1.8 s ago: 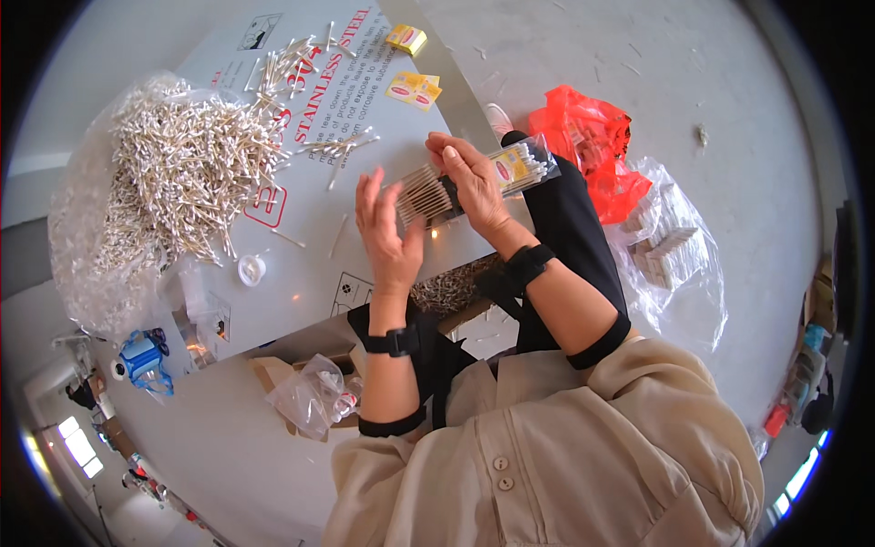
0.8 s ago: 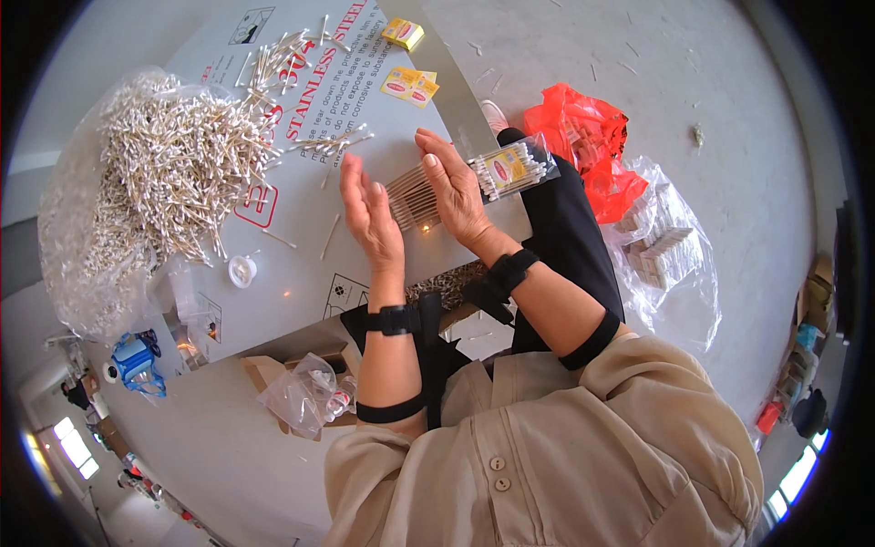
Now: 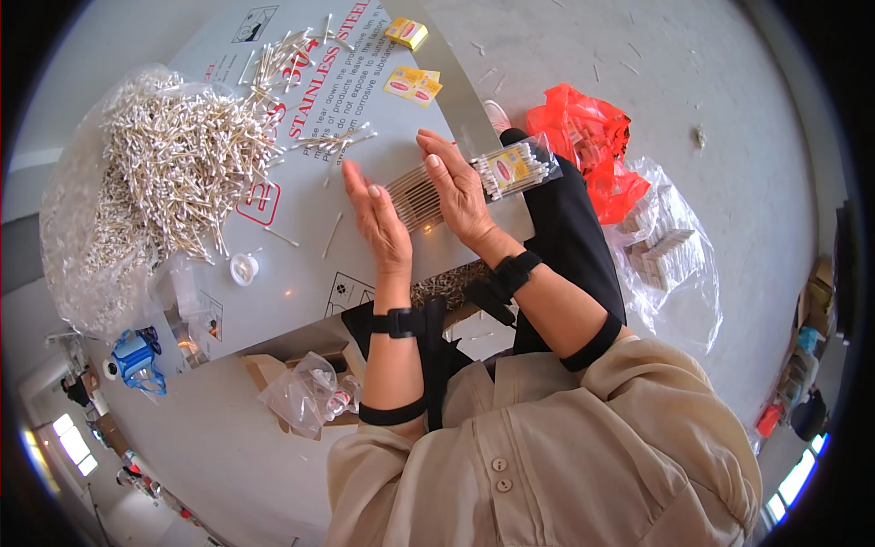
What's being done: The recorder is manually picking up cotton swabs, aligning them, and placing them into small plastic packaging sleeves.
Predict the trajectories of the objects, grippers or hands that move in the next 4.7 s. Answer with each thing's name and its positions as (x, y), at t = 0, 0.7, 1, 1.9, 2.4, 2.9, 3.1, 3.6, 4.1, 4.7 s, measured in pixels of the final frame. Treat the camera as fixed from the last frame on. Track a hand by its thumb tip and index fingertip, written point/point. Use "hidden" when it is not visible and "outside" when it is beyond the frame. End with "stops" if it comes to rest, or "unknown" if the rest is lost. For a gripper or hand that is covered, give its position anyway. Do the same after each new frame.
flat black guide strip: hidden (456, 208) (468, 217) (443, 236) stops
left hand: (375, 187)/(348, 162) (444, 206)/(407, 162) (443, 229)/(397, 179) (456, 235)/(413, 185) stops
right hand: (430, 157)/(421, 141) (456, 153)/(438, 140) (461, 175)/(455, 170) (456, 202)/(454, 199) (455, 201)/(452, 190) (453, 196)/(446, 183) (451, 195)/(444, 181) (448, 192)/(440, 181) (433, 171)/(428, 168) (425, 161)/(427, 160)

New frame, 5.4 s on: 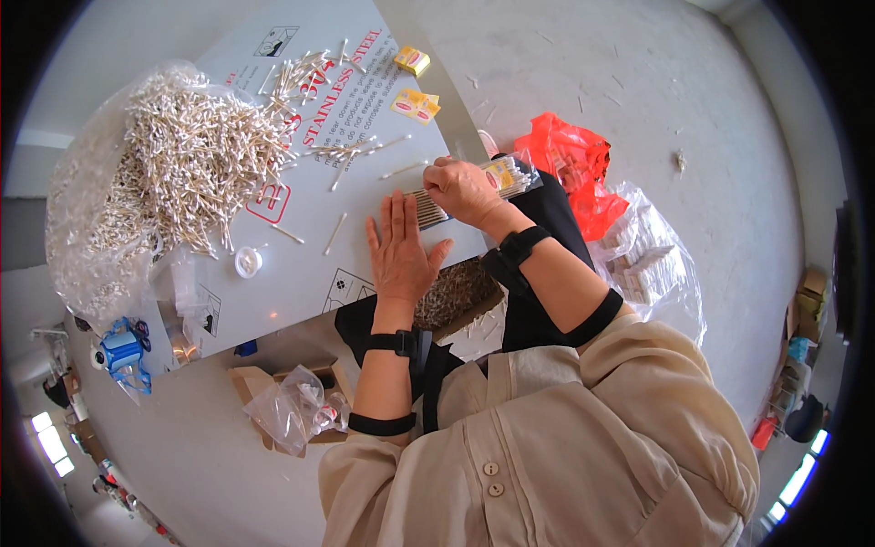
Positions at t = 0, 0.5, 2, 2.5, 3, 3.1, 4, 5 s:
row of wooden cotton swabs: (422, 209) (421, 210) (438, 198) (460, 191) (462, 192) (468, 188) hidden hidden
flat black guide strip: (444, 200) (444, 200) (476, 188) (447, 193) (466, 196) (465, 194) (428, 201) (414, 203)
single cotton swab: (334, 234) (334, 234) (334, 234) (334, 234) (334, 234) (334, 234) (336, 266) hidden
left hand: (446, 241)/(409, 197) (445, 241)/(408, 197) (459, 230)/(423, 190) (479, 224)/(444, 181) (455, 182)/(422, 155) (460, 177)/(429, 151) (364, 233)/(362, 229) (396, 168)/(389, 162)
right hand: (431, 185)/(435, 187) (436, 184)/(433, 187) (471, 199)/(461, 162) unknown

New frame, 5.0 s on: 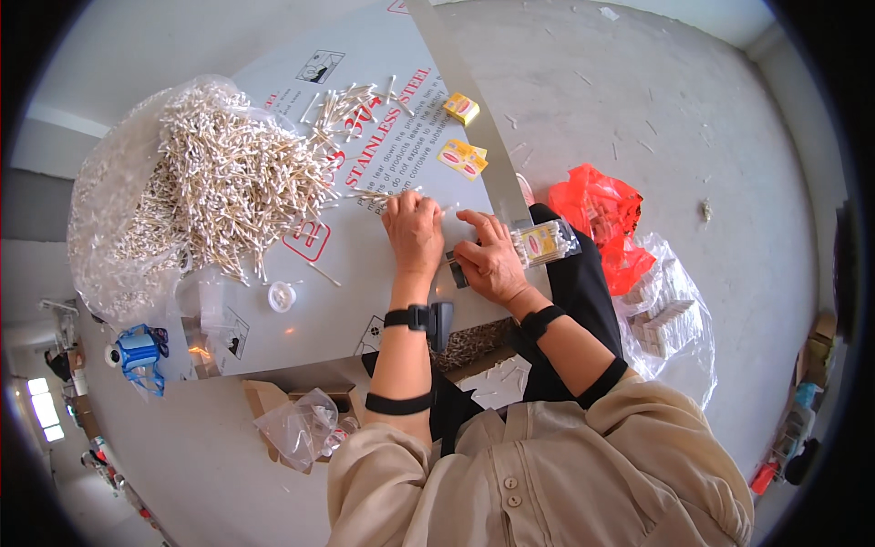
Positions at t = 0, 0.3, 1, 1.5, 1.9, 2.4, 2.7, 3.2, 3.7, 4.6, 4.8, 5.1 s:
bunch of wooden cotton swabs: (388, 198) (393, 198) (417, 222) (428, 229) (441, 233) (455, 258) (446, 254) (453, 266) stops
single cotton swab: (325, 275) (325, 275) (325, 275) (325, 275) (325, 275) (325, 275) (325, 275) (325, 275) (368, 243) (411, 240) stops
left hand: (439, 218)/(434, 212) (416, 223)/(409, 206) (417, 218)/(415, 206) (419, 210)/(413, 209) (420, 209)/(417, 198) (466, 274)/(435, 238) (415, 232)/(396, 208) (437, 244)/(424, 220) (364, 253)/(358, 250) (387, 222)/(382, 218) (397, 218)/(392, 214) (340, 216)/(329, 230)
right hand: (465, 258)/(463, 255) (465, 260)/(465, 257) (465, 259)/(466, 257) (465, 260)/(467, 256) (471, 253)/(470, 245) (479, 238)/(475, 222) (460, 232)/(458, 211) (453, 239)/(450, 217) (474, 250)/(472, 229) stops

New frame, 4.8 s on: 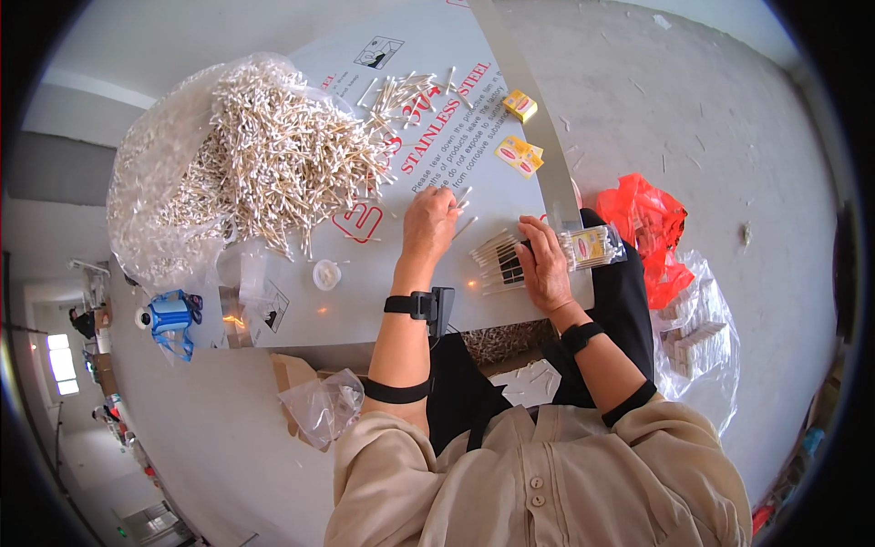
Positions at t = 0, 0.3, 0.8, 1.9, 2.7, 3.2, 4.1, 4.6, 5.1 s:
flat black guide strip: (513, 263) (513, 263) (513, 263) (513, 263) (530, 259) (528, 260) (543, 263) stops
left hand: (448, 209)/(443, 204) (391, 202)/(379, 214) (448, 218)/(446, 213) (478, 234)/(467, 212) (479, 274)/(473, 271) (502, 279)/(492, 231) (491, 267)/(457, 228) (521, 286)/(498, 238) (524, 285)/(497, 238)
right hand: (520, 247)/(523, 227) (520, 248)/(525, 227) (519, 248)/(524, 226) (525, 230)/(523, 211) (541, 243)/(540, 230) (529, 233)/(525, 216) (539, 233)/(533, 216) (533, 267)/(537, 269) (534, 268)/(534, 263)

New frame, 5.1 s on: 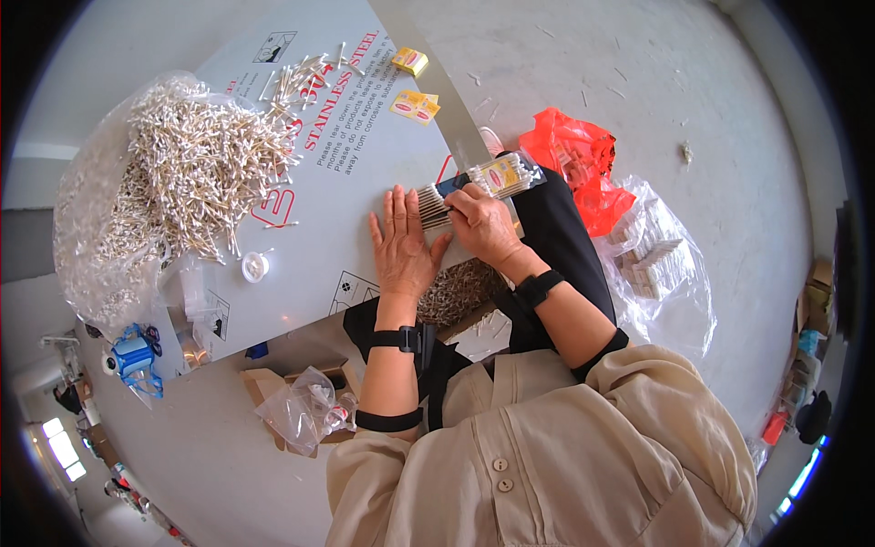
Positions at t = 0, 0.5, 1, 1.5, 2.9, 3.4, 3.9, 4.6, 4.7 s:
right hand: (454, 212)/(452, 208) (454, 213)/(452, 207) (451, 215)/(449, 207) (448, 210)/(445, 203) (446, 217)/(443, 200) (446, 212)/(433, 181) (437, 178)/(432, 160) (446, 184)/(439, 169) (444, 187)/(437, 170)

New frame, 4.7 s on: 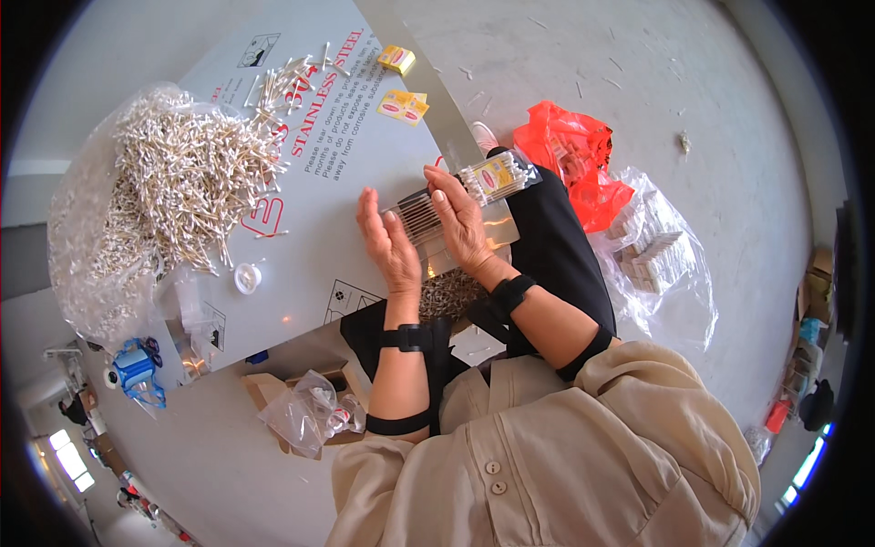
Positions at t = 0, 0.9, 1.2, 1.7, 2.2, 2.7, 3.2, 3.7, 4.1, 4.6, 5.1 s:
bunch of wooden cotton swabs: (417, 216) (419, 216) (420, 216) (419, 219) (429, 206) (438, 203) (437, 203) (455, 194) stops
flat black guide strip: (429, 209) (438, 205) (440, 205) (440, 205) (442, 201) (464, 196) (448, 201) (432, 206) (421, 209) (435, 200) hidden
left hand: (390, 208)/(371, 186) (423, 254)/(419, 248) (419, 244)/(418, 238) (404, 227)/(377, 208) (402, 192)/(385, 174) (447, 217)/(420, 177) (453, 223)/(424, 182) (463, 218)/(434, 177) (475, 213)/(446, 172) (438, 194)/(401, 169) (428, 178)/(412, 163)
right hand: (435, 190)/(428, 172) (441, 183)/(431, 170) (441, 185)/(432, 172) (441, 186)/(431, 170) (442, 176)/(432, 162) (461, 207)/(443, 168) (461, 208)/(443, 177) (484, 186)/(473, 156) stops

